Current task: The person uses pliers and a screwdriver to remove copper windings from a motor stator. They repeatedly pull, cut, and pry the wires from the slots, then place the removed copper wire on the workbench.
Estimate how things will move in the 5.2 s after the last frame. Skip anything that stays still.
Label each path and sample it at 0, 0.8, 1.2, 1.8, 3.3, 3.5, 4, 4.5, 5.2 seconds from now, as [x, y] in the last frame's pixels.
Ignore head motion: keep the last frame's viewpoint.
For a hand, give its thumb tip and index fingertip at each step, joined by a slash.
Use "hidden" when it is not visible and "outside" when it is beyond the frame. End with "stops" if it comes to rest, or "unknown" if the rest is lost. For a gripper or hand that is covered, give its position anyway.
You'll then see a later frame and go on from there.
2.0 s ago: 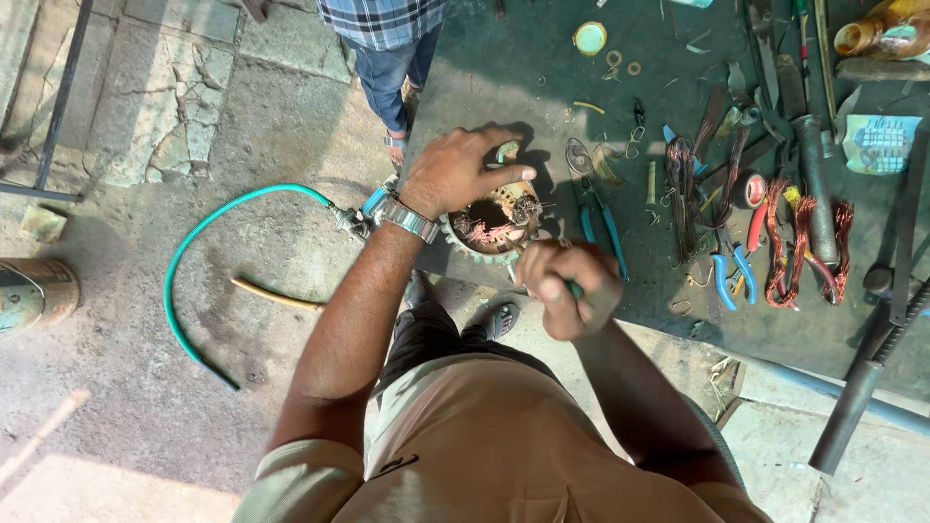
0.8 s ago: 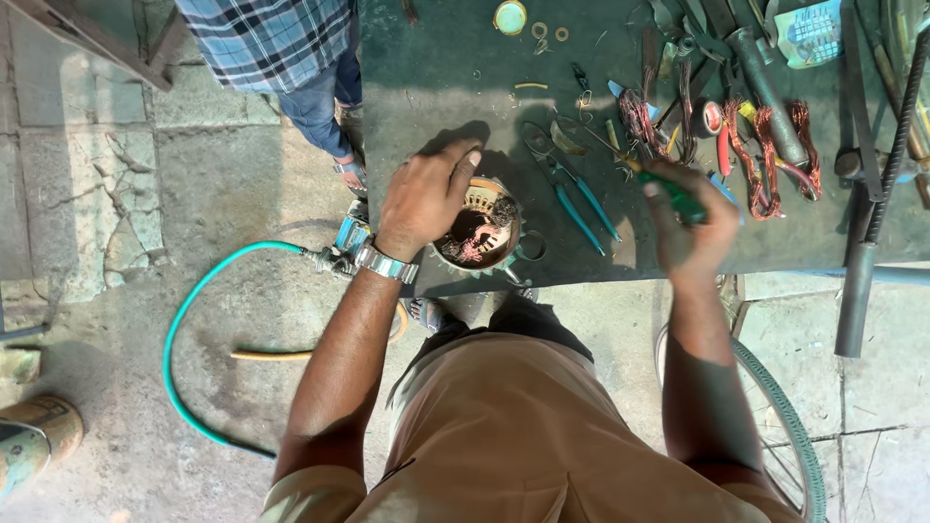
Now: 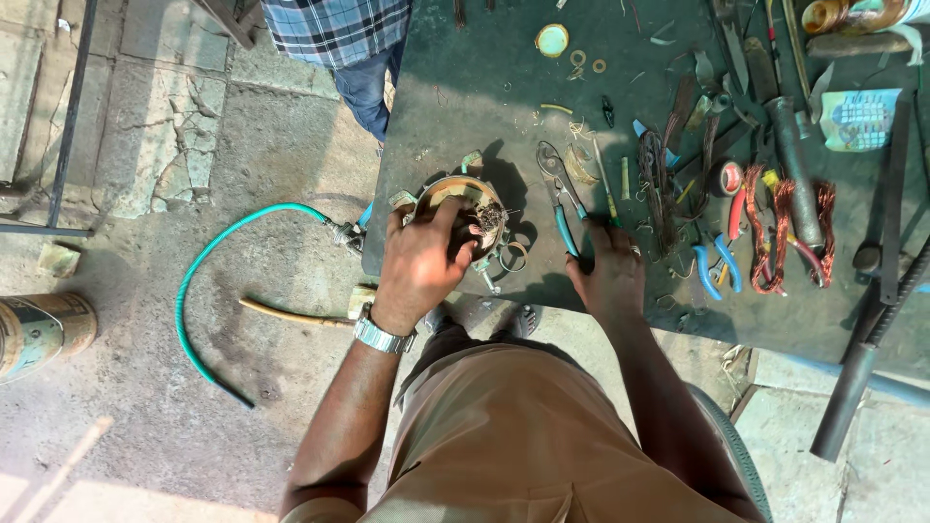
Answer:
motor stator in finned housing: [459, 219] [455, 225] [458, 219] [459, 220] [396, 212] stops
long teal-handled pliers: [562, 198] [602, 229] [588, 240] [609, 250] [465, 263] [454, 268] [459, 264] [458, 257] [464, 276]
left hand: [467, 247]/[458, 204] [458, 246]/[455, 197] [462, 241]/[459, 201] [480, 239]/[459, 187] [514, 296]/[542, 303] [504, 293]/[535, 305] [495, 286]/[530, 303] [482, 273]/[513, 291] [490, 279]/[517, 299]
right hand: [568, 259]/[587, 221] [578, 263]/[574, 274] [578, 271]/[576, 293] [591, 295]/[577, 289] [504, 205]/[509, 230] [461, 188]/[477, 207] [461, 167]/[456, 158] [468, 168]/[471, 158] [450, 192]/[455, 193]

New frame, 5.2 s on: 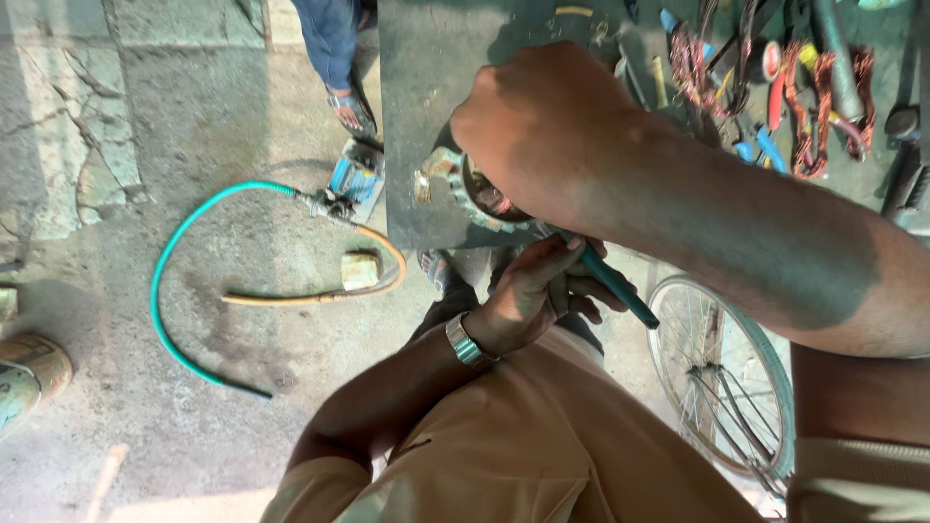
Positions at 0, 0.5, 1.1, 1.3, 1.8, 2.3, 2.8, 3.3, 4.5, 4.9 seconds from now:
motor stator in finned housing: [491, 186] [491, 186] [491, 206] [494, 209] [520, 213] [538, 195] [520, 191] [525, 184] [533, 185] [524, 192]
long teal-handled pliers: [574, 243] [570, 251] [562, 220] [573, 232] [589, 254] [613, 266] [621, 247] [512, 138] [605, 254] [594, 251]
left hand: [573, 235]/[601, 249] [573, 294]/[552, 280] [581, 273]/[558, 186] [565, 263]/[564, 179] [594, 262]/[577, 193] [586, 268]/[614, 225] [506, 108]/[505, 98] [479, 109]/[476, 98] [560, 116]/[525, 90] [547, 123]/[513, 100]
right hand: [528, 146]/[533, 146] [579, 205]/[567, 182] [586, 275]/[613, 197] [584, 373]/[709, 218] [622, 280]/[615, 215] [710, 297]/[660, 299] [654, 243]/[631, 242] [424, 34]/[440, 13] [629, 342]/[643, 338] [632, 347]/[641, 333]

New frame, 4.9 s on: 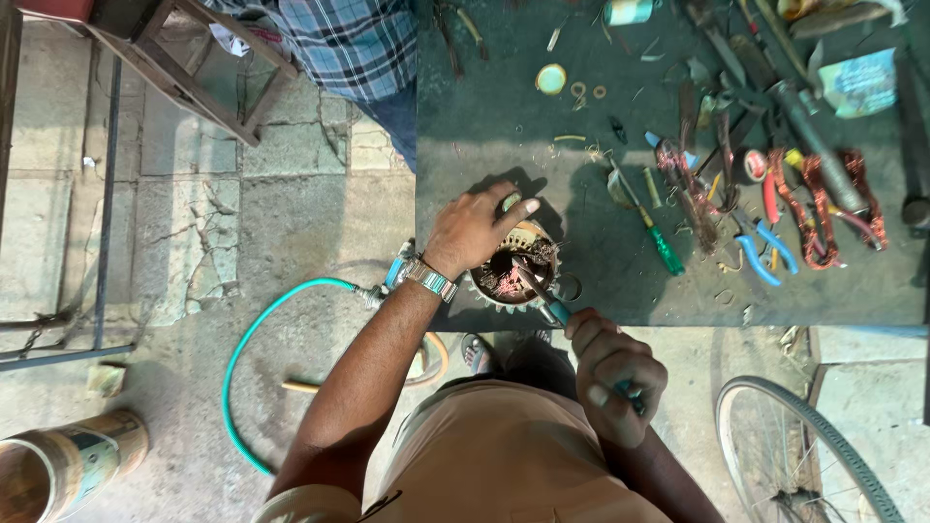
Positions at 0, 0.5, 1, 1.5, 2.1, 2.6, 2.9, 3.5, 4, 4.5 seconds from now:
motor stator in finned housing: [514, 264] [512, 269] [492, 273] [507, 276] [506, 267] [502, 262] [507, 269] [512, 272] [513, 249] [512, 255]
long teal-handled pliers: [555, 307] [502, 212] [436, 273] [540, 340] [566, 321] [562, 315] [570, 332] [583, 319] [706, 351] [644, 245]
left hand: [532, 207]/[510, 192] [488, 196]/[484, 195] [501, 223]/[500, 202] [535, 226]/[508, 204] [527, 201]/[506, 196] [518, 190]/[500, 190] [508, 189]/[501, 202] [514, 189]/[500, 210] [500, 175]/[492, 177] [534, 312]/[528, 221]
right hand: [591, 397]/[603, 386] [459, 173]/[480, 179] [411, 292]/[406, 275] [569, 430]/[571, 411] [598, 375]/[611, 375] [603, 359]/[601, 359] [605, 404]/[618, 394] [661, 377]/[664, 385] [752, 334]/[723, 343] [666, 259]/[689, 297]

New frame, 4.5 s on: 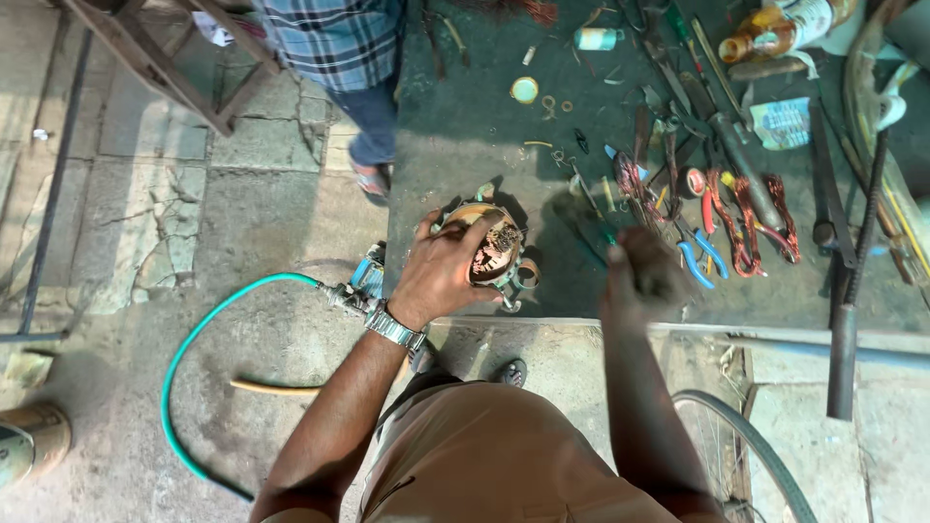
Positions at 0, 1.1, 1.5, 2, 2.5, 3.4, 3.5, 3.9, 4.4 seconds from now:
long teal-handled pliers: [597, 237] [533, 206] [540, 209] [572, 198] [631, 171] stops
left hand: [500, 298]/[496, 212] [494, 294]/[495, 239] [496, 296]/[499, 239] [508, 295]/[505, 233] [515, 293]/[492, 217] [513, 289]/[490, 247] [513, 290]/[491, 246] [510, 290]/[482, 254] [510, 287]/[490, 253]
right hand: [616, 249]/[635, 283] [544, 241]/[545, 249] [553, 254]/[547, 250] [568, 231]/[572, 203] [503, 262]/[484, 200] [493, 252]/[454, 210] [492, 254]/[459, 213] [487, 253]/[480, 227] [484, 254]/[471, 227]

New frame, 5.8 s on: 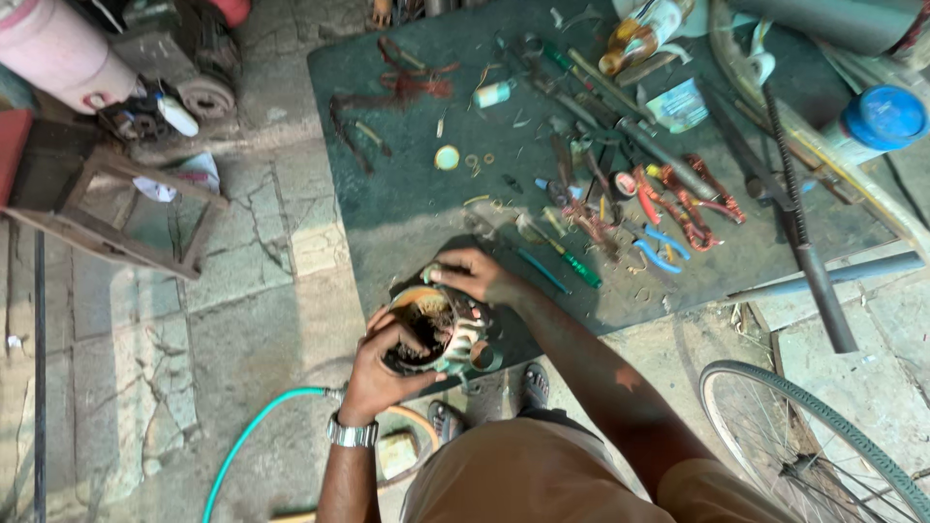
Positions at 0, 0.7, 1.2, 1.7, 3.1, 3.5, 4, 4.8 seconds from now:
motor stator in finned housing: [434, 328] [461, 329] [474, 322] [502, 284] [478, 291] [476, 297] [480, 298] [448, 318]
green-handled screwdriver: [561, 251] [561, 251] [561, 251] [600, 231] [582, 279] [574, 282] [575, 283] [585, 305]
left hand: [443, 373]/[420, 353] [435, 376]/[420, 327] [462, 324]/[441, 288] [542, 278]/[510, 260] [455, 259]/[434, 269] [450, 262]/[429, 274] [450, 266]/[431, 278] [404, 282]/[394, 291]
right hand: [435, 279]/[429, 275] [464, 293]/[472, 277] [460, 297]/[469, 273] [583, 261]/[577, 242] [594, 322]/[576, 305] [591, 324]/[572, 304] [594, 331]/[576, 309] [594, 345]/[582, 326]

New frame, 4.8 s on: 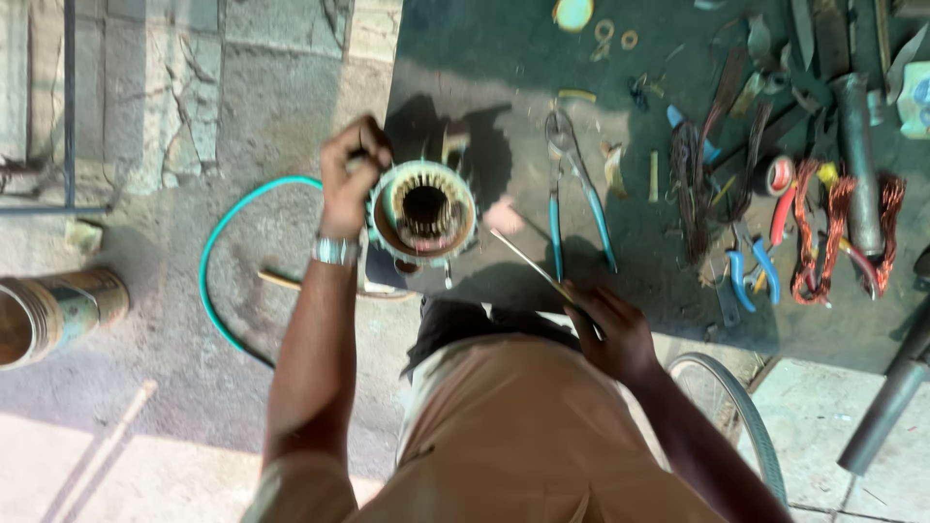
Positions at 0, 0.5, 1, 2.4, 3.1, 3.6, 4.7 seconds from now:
motor stator in finned housing: [423, 212] [443, 196] [415, 181] [416, 197] [409, 185] [414, 196] [427, 175]
green-handled screwdriver: [558, 286] [534, 252] [475, 227] [498, 240] [482, 235] [466, 248] [392, 256]
left hand: [386, 150]/[373, 156] [419, 140]/[406, 142] [418, 151]/[409, 132] [405, 159]/[409, 145] [387, 155]/[391, 137] [399, 160]/[404, 143] [406, 140]/[412, 132]
right hand: [569, 305]/[566, 282] [569, 305]/[551, 271] [521, 290]/[501, 245] [518, 275]/[510, 242] [497, 267]/[493, 246] [485, 273]/[486, 253] [376, 241]/[391, 243]

